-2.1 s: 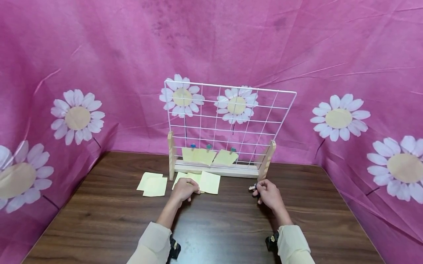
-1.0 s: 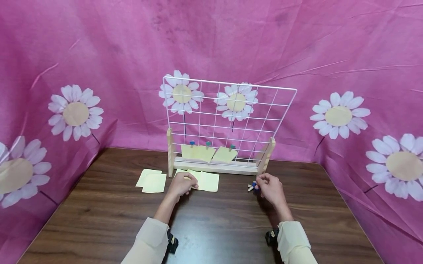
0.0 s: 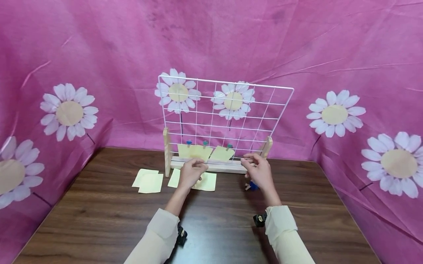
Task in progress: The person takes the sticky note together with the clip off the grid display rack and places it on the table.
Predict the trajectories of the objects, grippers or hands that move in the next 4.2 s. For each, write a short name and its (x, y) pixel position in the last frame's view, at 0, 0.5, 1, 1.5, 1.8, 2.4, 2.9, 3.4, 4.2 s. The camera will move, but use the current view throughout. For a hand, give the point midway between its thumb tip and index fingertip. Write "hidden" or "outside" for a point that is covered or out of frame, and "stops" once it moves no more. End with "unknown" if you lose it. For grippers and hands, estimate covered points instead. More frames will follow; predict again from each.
wooden clip with teal top: (229, 147) (229, 147) (229, 147) (228, 148) (227, 148) (227, 148) (228, 148) (229, 149) (236, 153)
left hand: (210, 165) (213, 160) (216, 159) (218, 159) (218, 160) (219, 161) (219, 160) (216, 162) (216, 163)
right hand: (247, 159) (240, 152) (235, 146) (232, 144) (232, 145) (231, 145) (232, 145) (233, 145) (241, 150)

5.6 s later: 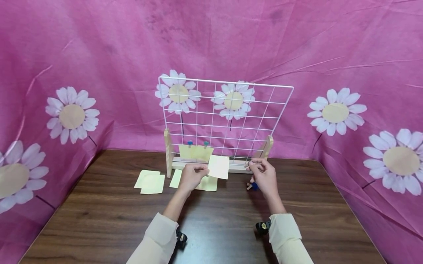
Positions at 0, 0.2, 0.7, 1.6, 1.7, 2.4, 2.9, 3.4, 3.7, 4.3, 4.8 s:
yellow sticky note: (219, 166) (218, 168) (217, 173) (217, 178) stops
wooden clip with teal top: (249, 165) (250, 167) (252, 173) (255, 179) (254, 180) (253, 181) stops
left hand: (212, 172) (212, 174) (211, 178) (211, 185) (211, 185) (210, 185) (209, 185) (206, 182) (203, 177) (197, 169) (192, 162)
right hand: (255, 163) (257, 165) (261, 171) (264, 180) (263, 181) (262, 184) (263, 184) (262, 183) (260, 181) (250, 176) (237, 164)

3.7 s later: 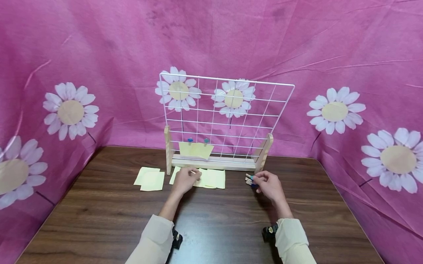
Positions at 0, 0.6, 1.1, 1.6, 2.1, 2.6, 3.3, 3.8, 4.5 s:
left hand: (204, 175) (198, 166) (193, 160) stops
right hand: (259, 179) (249, 173) (237, 162) (224, 151) (214, 144) (209, 141) (208, 143) (208, 144) (214, 142)

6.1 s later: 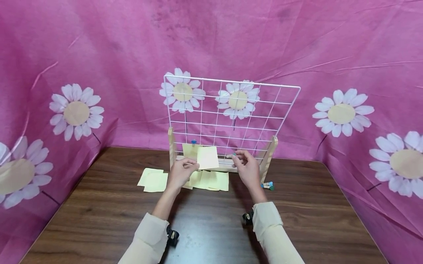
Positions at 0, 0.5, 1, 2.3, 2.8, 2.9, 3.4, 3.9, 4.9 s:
yellow sticky note: (208, 158) (213, 162) (219, 168) (226, 177) (228, 177) (228, 177) (228, 179) (228, 180) (222, 179)
wooden clip with teal top: (231, 155) (238, 158) (246, 161) (251, 173) (252, 175) (253, 175) (254, 176) (256, 178) (256, 179)
left hand: (202, 166) (206, 169) (211, 175) (219, 182) (221, 184) (221, 184) (221, 185) (221, 184) (217, 183)
right hand: (238, 155) (245, 158) (250, 161) (259, 173) (260, 176) (261, 176) (263, 178) (266, 179) (266, 182)

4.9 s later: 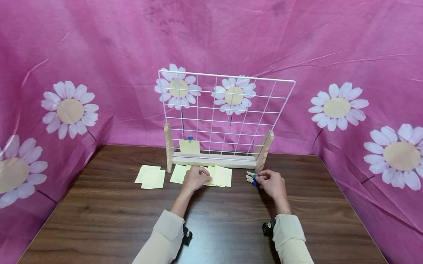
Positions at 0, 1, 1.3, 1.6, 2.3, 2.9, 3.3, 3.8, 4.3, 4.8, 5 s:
left hand: (214, 179) (201, 168) (197, 164) (193, 159) (190, 153) (189, 151) stops
right hand: (263, 178) (250, 169) (242, 166) (237, 160) (214, 146) (201, 141) (195, 139) (192, 137) stops

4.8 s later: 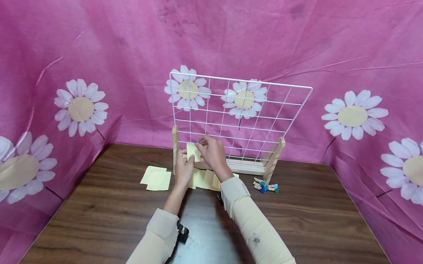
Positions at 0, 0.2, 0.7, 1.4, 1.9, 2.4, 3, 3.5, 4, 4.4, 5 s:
yellow sticky note: (194, 152) (194, 152) (195, 152) (196, 153) (201, 156) (205, 158) (209, 161) (212, 162) (215, 164) (218, 167) (221, 169)
wooden clip with blue top: (200, 142) (200, 143) (200, 145) (206, 147) (218, 153) (227, 156) (236, 159) (243, 163) (247, 166) (250, 168) (256, 170)
left hand: (195, 153) (193, 153) (192, 156) (192, 157) (196, 158) (199, 160) (203, 163) (205, 164) (209, 167) (212, 169) (216, 170)
right hand: (200, 142) (200, 142) (201, 143) (211, 146) (224, 150) (233, 155) (243, 158) (249, 163) (253, 165) (255, 168) (262, 171)

